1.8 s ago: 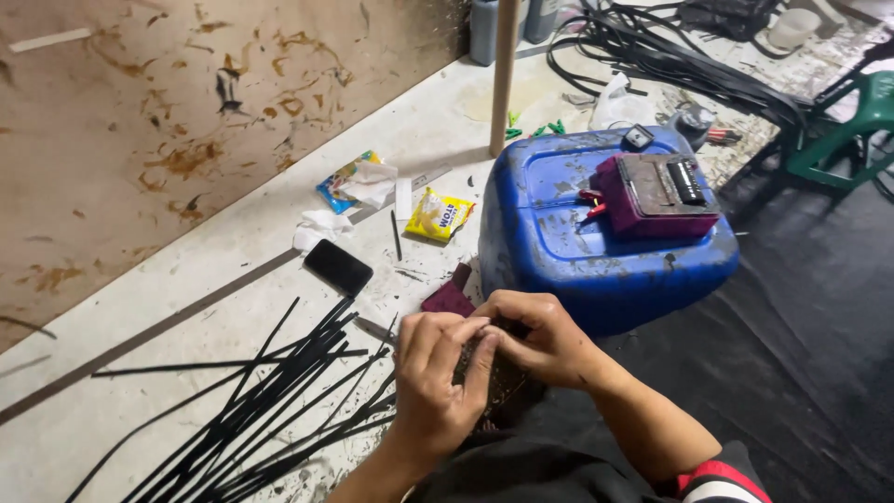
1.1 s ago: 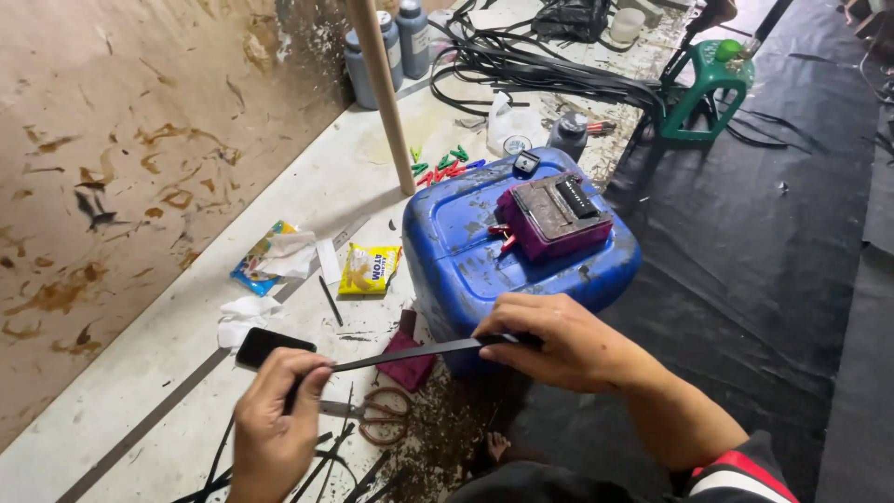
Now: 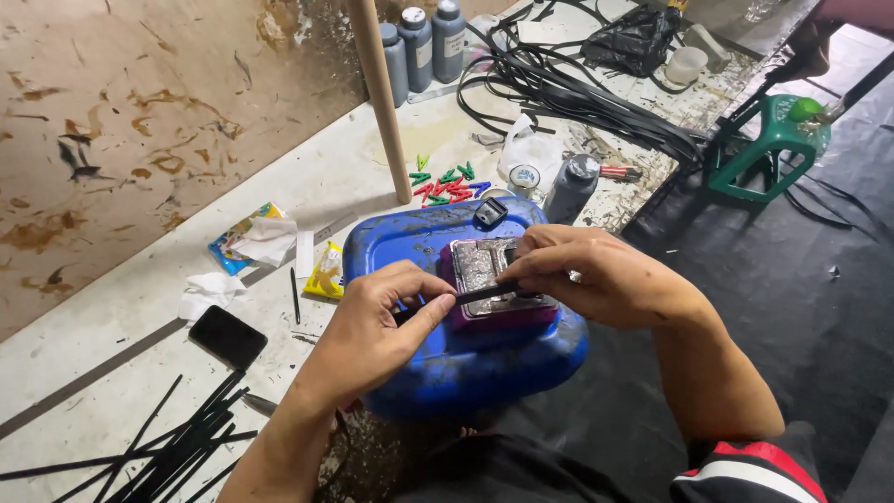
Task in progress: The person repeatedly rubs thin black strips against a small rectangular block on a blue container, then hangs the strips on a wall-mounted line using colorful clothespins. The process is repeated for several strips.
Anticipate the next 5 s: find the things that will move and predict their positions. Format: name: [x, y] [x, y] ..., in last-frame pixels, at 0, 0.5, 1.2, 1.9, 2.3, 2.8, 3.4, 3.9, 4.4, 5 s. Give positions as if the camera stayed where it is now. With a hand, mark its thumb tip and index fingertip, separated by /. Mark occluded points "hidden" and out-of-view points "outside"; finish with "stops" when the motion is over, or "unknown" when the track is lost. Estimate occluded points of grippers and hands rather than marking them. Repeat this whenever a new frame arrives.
thin black strip: [482, 293] [492, 279] [489, 271] [493, 273] [515, 269] [519, 268] [531, 267] [523, 270] stops
left hand: [453, 298]/[460, 301] [461, 284]/[471, 280] [461, 280]/[468, 275] [465, 281]/[471, 279] [484, 281]/[486, 276] [494, 279]/[494, 284] [496, 281]/[496, 286] stops
right hand: [514, 279]/[504, 286] [527, 272]/[521, 271] [520, 263]/[516, 262] [531, 265]/[524, 270] [547, 266]/[539, 269] [549, 264]/[538, 269] [565, 262]/[556, 267] [549, 263]/[539, 270] [545, 265]/[536, 273] [551, 267]/[544, 272]

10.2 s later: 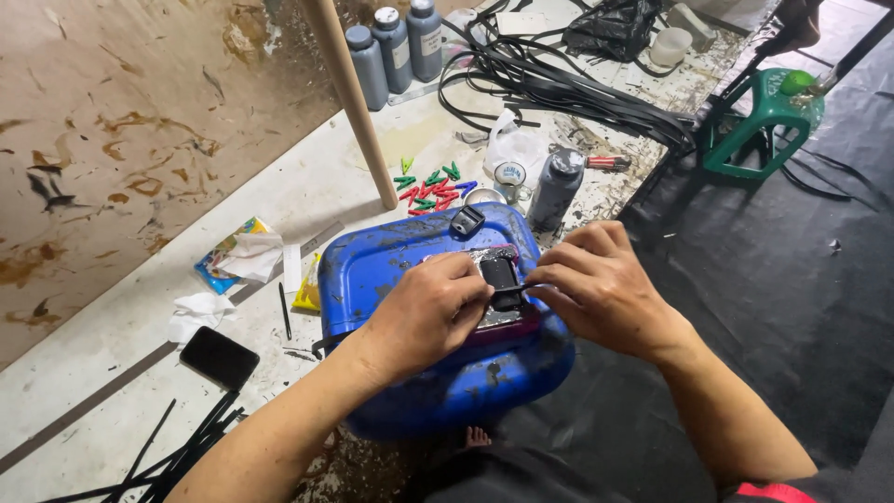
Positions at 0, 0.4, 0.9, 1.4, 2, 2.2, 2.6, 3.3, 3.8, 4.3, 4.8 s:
thin black strip: [511, 289] [515, 290] [504, 288] [509, 287] [528, 285] [533, 284] [540, 282] [559, 278] [541, 271] [502, 286] [489, 285]
right hand: [529, 283]/[531, 283] [535, 283]/[539, 284] [519, 283]/[523, 285] [528, 280]/[537, 281] [562, 280]/[562, 278] [571, 277]/[574, 276] [588, 276]/[590, 274] [610, 272]/[615, 272] [563, 279]/[564, 272] [510, 279]/[515, 281] [503, 279]/[508, 278]

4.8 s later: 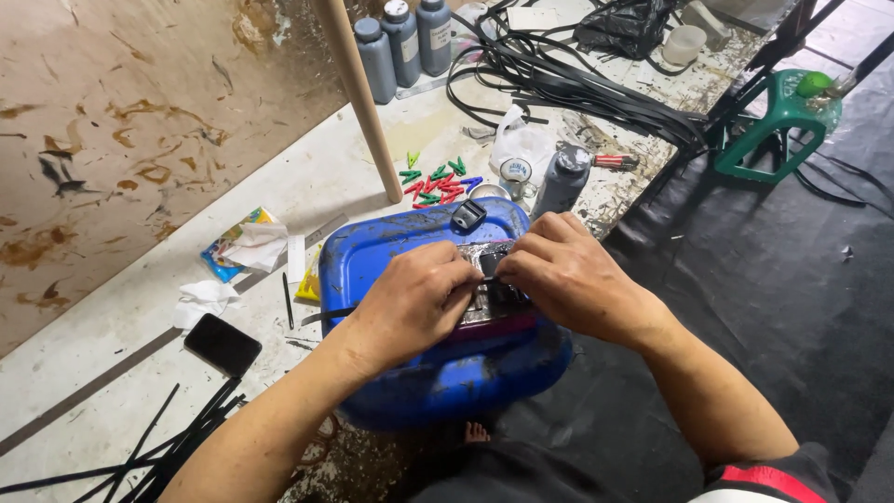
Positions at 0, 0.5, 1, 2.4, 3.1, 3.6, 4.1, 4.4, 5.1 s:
thin black strip: [490, 279] [518, 277] [536, 274] [504, 282] [530, 277] [524, 277] [508, 280] [532, 275] [563, 270]
left hand: [471, 284]/[472, 290] [486, 285]/[486, 290] [485, 283]/[484, 288] [483, 285]/[485, 289] [482, 286]/[485, 288] [480, 283]/[482, 288] [479, 282]/[481, 288] [473, 284]/[473, 292] [494, 278]/[490, 285]
right hand: [504, 274]/[509, 273] [540, 271]/[539, 274] [572, 268]/[565, 268] [518, 275]/[521, 275] [549, 275]/[551, 274] [542, 276]/[545, 275] [524, 278]/[530, 274] [555, 271]/[562, 275] [591, 264]/[597, 265]

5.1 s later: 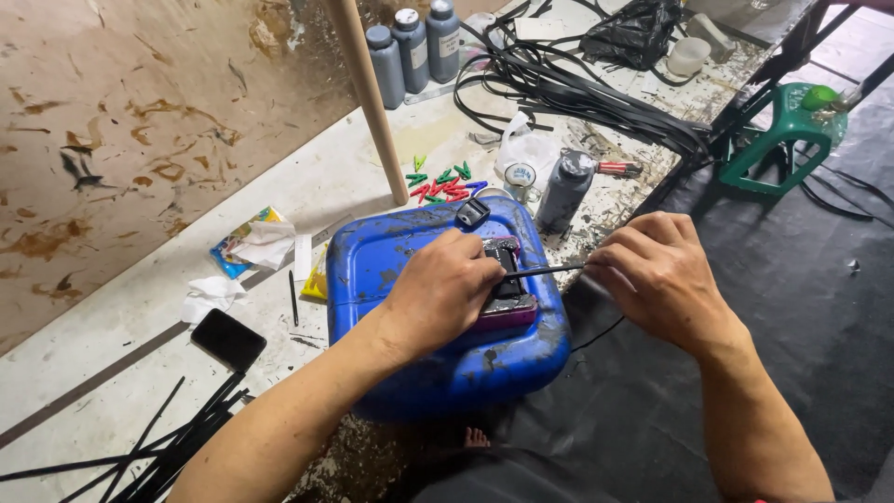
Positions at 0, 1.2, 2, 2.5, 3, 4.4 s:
thin black strip: [562, 268] [629, 267] [610, 357] outside outside outside
left hand: [494, 275]/[491, 282] [530, 279]/[536, 279] [505, 395]/[491, 393] outside outside unknown
right hand: [589, 263]/[595, 264] [652, 267]/[657, 268] [639, 355]/[651, 353] outside outside outside

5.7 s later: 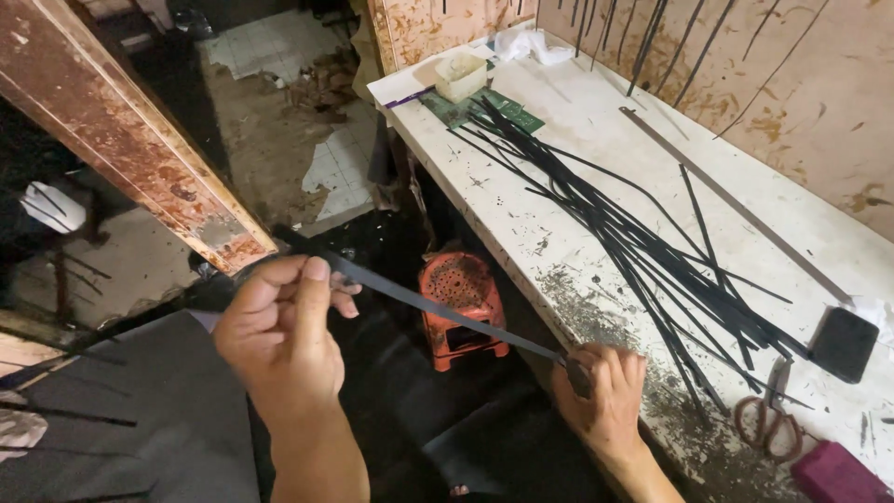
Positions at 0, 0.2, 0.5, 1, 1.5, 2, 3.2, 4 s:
thin black strip: [468, 323] [442, 331] [415, 336] [376, 341] [410, 325] [415, 188] outside outside
left hand: [317, 266]/[321, 265] [258, 283]/[258, 280] [190, 301]/[198, 308] [122, 333]/[125, 343] [256, 338]/[263, 342] [263, 257]/[279, 283] [427, 39]/[431, 45] outside
right hand: [559, 363]/[576, 357] [560, 365]/[574, 358] [548, 355]/[556, 355] [542, 317]/[545, 320] [475, 197]/[479, 200] [449, 50]/[451, 56] outside outside

